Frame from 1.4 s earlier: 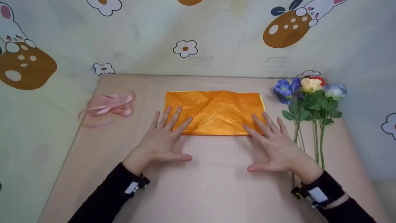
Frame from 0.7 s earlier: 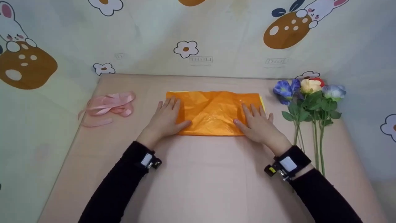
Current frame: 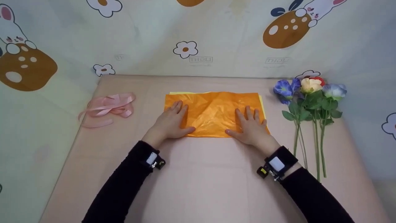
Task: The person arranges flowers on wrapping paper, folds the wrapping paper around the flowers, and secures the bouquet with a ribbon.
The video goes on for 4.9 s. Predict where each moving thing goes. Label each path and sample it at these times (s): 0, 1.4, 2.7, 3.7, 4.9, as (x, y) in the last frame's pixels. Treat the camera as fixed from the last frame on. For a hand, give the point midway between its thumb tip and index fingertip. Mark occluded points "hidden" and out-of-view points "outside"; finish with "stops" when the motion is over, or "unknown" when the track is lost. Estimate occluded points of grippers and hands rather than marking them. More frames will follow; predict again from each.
orange and yellow wrapping paper: (215, 115) (217, 139) (220, 137) (211, 140) (207, 136)
left hand: (188, 118) (185, 138) (192, 151) (184, 146) (183, 130)
right hand: (229, 121) (241, 131) (235, 140) (225, 144) (222, 139)

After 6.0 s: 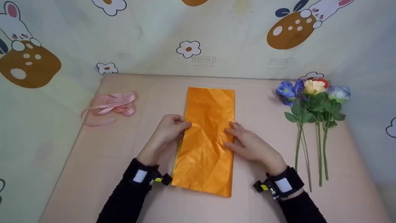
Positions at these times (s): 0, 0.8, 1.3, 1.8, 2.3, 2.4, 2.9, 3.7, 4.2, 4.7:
orange and yellow wrapping paper: (207, 138) (214, 137) (212, 138) (219, 134) (222, 136) (222, 136) (221, 137) (221, 139) (219, 136) (222, 144)
left hand: (188, 127) (219, 134) (227, 142) (220, 136) (193, 130) (192, 131) (188, 135) (188, 136) (187, 136) (193, 151)
right hand: (223, 138) (221, 127) (235, 124) (259, 120) (269, 128) (269, 131) (269, 136) (269, 142) (275, 147) (243, 141)

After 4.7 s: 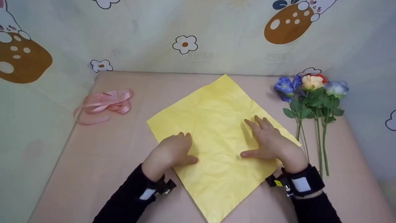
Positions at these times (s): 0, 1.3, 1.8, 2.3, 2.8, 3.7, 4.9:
orange and yellow wrapping paper: (220, 141) (221, 142) (220, 151) (221, 160) stops
right hand: (242, 137) (242, 149) (243, 160) (247, 170) (245, 164) (246, 163) unknown

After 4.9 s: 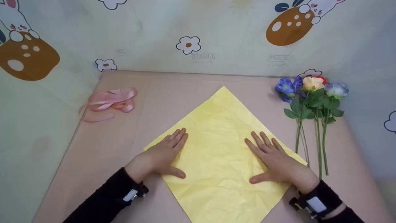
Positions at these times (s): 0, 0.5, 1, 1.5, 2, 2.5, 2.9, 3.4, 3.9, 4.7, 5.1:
blue iris flower: (301, 121) (301, 121) (301, 121) (301, 121) (301, 121) (302, 121) (300, 117) (278, 109) (235, 110) (224, 111) (224, 111)

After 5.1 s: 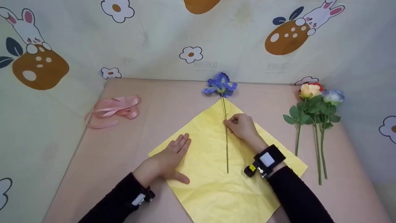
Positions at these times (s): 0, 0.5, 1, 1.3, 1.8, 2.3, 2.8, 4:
cream rose: (301, 122) (301, 122) (301, 122) (301, 122) (301, 122) (301, 123) (304, 123) (306, 106)
right hand: (223, 125) (224, 125) (240, 119) (265, 117) (293, 132) (296, 136) (300, 137) (304, 113)

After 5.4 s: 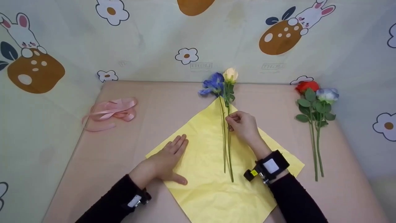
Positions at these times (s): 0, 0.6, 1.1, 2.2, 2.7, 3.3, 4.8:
red rose: (312, 122) (312, 122) (312, 122) (312, 122) (312, 122) (312, 121) (310, 107)
right hand: (225, 120) (223, 124) (224, 126) (292, 120) (303, 128) (308, 129) (306, 110)

